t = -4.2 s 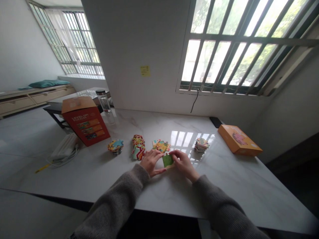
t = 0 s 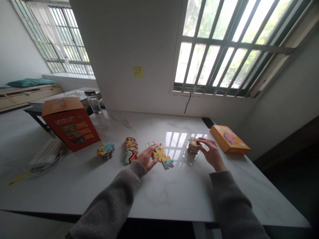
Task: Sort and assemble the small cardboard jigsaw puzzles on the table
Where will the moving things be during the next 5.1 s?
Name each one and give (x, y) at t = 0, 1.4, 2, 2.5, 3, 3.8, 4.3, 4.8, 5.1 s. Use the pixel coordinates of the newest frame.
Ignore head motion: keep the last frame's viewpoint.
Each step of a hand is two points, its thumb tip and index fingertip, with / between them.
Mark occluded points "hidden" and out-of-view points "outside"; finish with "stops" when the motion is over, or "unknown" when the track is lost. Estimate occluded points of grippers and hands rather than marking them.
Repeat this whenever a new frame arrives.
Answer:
yellow and teal puzzle piece: (167, 162) (167, 159) (186, 144) (195, 142) (196, 142) (196, 142) hidden hidden hidden
yellow puzzle piece: (159, 153) (159, 153) (159, 153) (159, 153) (159, 155) (160, 154) (189, 141) (196, 141) (196, 141)
left hand: (157, 157)/(159, 146) (165, 158)/(162, 158) (156, 149)/(157, 149) (155, 148)/(155, 149) (153, 155)/(155, 152) (157, 160)/(160, 149) (159, 159)/(160, 147) (154, 155)/(154, 150) (160, 160)/(157, 151)
right hand: (198, 145)/(197, 140) (169, 159)/(168, 151) (187, 150)/(188, 144) (197, 145)/(197, 141) (162, 160)/(161, 150) (167, 159)/(165, 148) (190, 146)/(190, 141) (202, 143)/(201, 139) (171, 155)/(166, 152)

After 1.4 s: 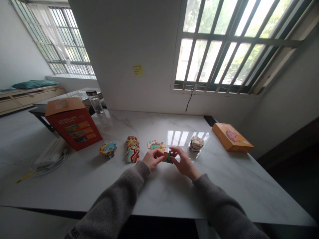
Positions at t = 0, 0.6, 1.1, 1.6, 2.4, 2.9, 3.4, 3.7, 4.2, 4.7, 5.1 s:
yellow and teal puzzle piece: (168, 157) (187, 143) (197, 140) (198, 141) (198, 141) hidden hidden hidden hidden hidden hidden
yellow puzzle piece: (161, 153) (161, 153) (161, 153) (161, 154) (162, 153) (191, 140) (198, 140) stops
green and orange puzzle piece: hidden hidden hidden hidden hidden (160, 153) (160, 153) (160, 153) (160, 154) (162, 156) (171, 151)
left hand: (166, 157)/(163, 156) (158, 148)/(159, 148) (156, 147)/(157, 148) (155, 154)/(157, 151) (159, 159)/(161, 148) (161, 158)/(161, 145) (156, 153)/(156, 148) (162, 159)/(158, 149) (159, 158)/(157, 150) (160, 161)/(161, 155) (158, 160)/(162, 147)
right hand: (171, 157)/(170, 149) (189, 148)/(189, 143) (199, 144)/(199, 140) (164, 159)/(162, 149) (169, 158)/(167, 147) (192, 145)/(192, 140) (204, 141)/(203, 137) (173, 154)/(167, 151) (170, 157)/(164, 153) (167, 162)/(165, 156) (176, 156)/(172, 150)

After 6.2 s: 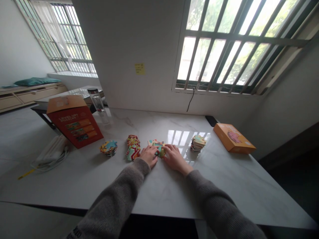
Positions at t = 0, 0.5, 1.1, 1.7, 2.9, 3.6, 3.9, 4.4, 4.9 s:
mint green patterned puzzle piece: (159, 151) (160, 153) (165, 154) (199, 138) (200, 139) (200, 139) (200, 139) hidden hidden
teal puzzle piece with orange edge: hidden hidden hidden (160, 148) (163, 151) (161, 149) (163, 151) (181, 140) (199, 139)
left hand: (156, 157)/(159, 154) (159, 159)/(159, 154) (162, 159)/(162, 155) (158, 157)/(160, 150) (159, 152)/(160, 144) (160, 148)/(155, 149) (161, 151)/(155, 151) (160, 147)/(158, 147) (153, 145)/(152, 143)
right hand: (164, 157)/(161, 148) (166, 158)/(162, 154) (168, 160)/(165, 152) (204, 143)/(202, 138) (166, 157)/(163, 148) (166, 156)/(163, 150) (170, 154)/(166, 150) (185, 145)/(184, 140) (205, 142)/(203, 139)

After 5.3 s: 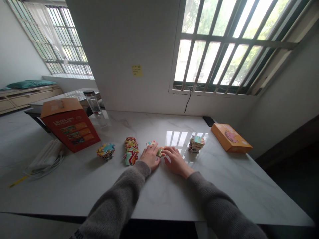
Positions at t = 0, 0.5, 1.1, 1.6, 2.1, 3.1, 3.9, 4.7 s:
green and cream puzzle piece: (159, 153) (162, 155) (165, 156) (178, 143) (198, 139) stops
orange puzzle piece: (165, 151) (165, 151) (165, 151) (165, 151) (165, 151) (169, 156) (112, 147) (106, 148)
left hand: (159, 158)/(162, 149) (159, 161)/(161, 152) (164, 155)/(161, 155) (158, 148)/(159, 149) (160, 154)/(160, 154) (169, 164)/(169, 150) (114, 153)/(110, 149) (110, 147)/(107, 140)
right hand: (166, 158)/(161, 154) (169, 154)/(166, 148) (168, 158)/(167, 153) (182, 149)/(182, 139) (200, 143)/(200, 139) (172, 152)/(169, 147) (171, 156)/(169, 148) (170, 158)/(167, 149)

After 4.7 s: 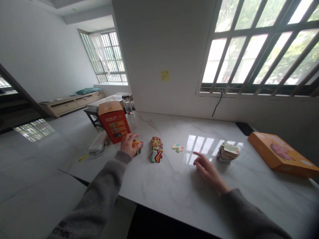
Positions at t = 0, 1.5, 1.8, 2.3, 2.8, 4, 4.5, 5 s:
cream and teal puzzle piece: (177, 148) (186, 161) (187, 162) (188, 161) (230, 145) stops
pile of red and multicolored puzzle pieces: (156, 149) (156, 149) (156, 149) (156, 149) (156, 149) (157, 150) (157, 152) (169, 153)
left hand: (140, 143)/(138, 136) (182, 164)/(187, 155) (184, 167)/(189, 157) (188, 164)/(189, 159) (189, 160)/(191, 153) (157, 161)/(156, 146) (158, 159)/(154, 144) (171, 161)/(170, 146)
right hand: (195, 162)/(192, 153) (192, 166)/(191, 155) (193, 167)/(189, 155) (194, 166)/(190, 159) (238, 153)/(235, 146) (168, 150)/(165, 144) (153, 141)/(150, 139) (169, 141)/(164, 140)

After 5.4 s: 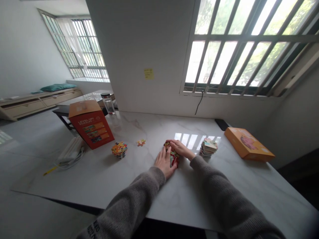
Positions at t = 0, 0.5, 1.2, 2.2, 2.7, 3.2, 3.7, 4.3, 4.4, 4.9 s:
yellow and red patterned puzzle piece: (141, 143) (144, 142) (166, 149) (174, 151) (175, 154) (210, 142) stops
red striped puzzle piece: hidden (175, 164) (175, 164) (175, 164) (175, 164) (175, 164) (175, 164) (175, 161) (175, 159) (175, 155)
left hand: (176, 164)/(171, 148) (149, 146)/(147, 141) (164, 150)/(163, 145) (174, 156)/(171, 153) (172, 151)/(168, 154) (170, 151)/(169, 151) (169, 157)/(170, 155) (170, 165)/(171, 161) (171, 162)/(171, 160) (172, 153)/(169, 154)
right hand: (171, 141)/(166, 141) (176, 156)/(174, 145) (182, 153)/(178, 149) (178, 156)/(178, 148) (178, 157)/(175, 150) (216, 146)/(213, 142) (202, 150)/(199, 147) (178, 164)/(175, 158) (180, 160)/(176, 156) (181, 160)/(179, 152)

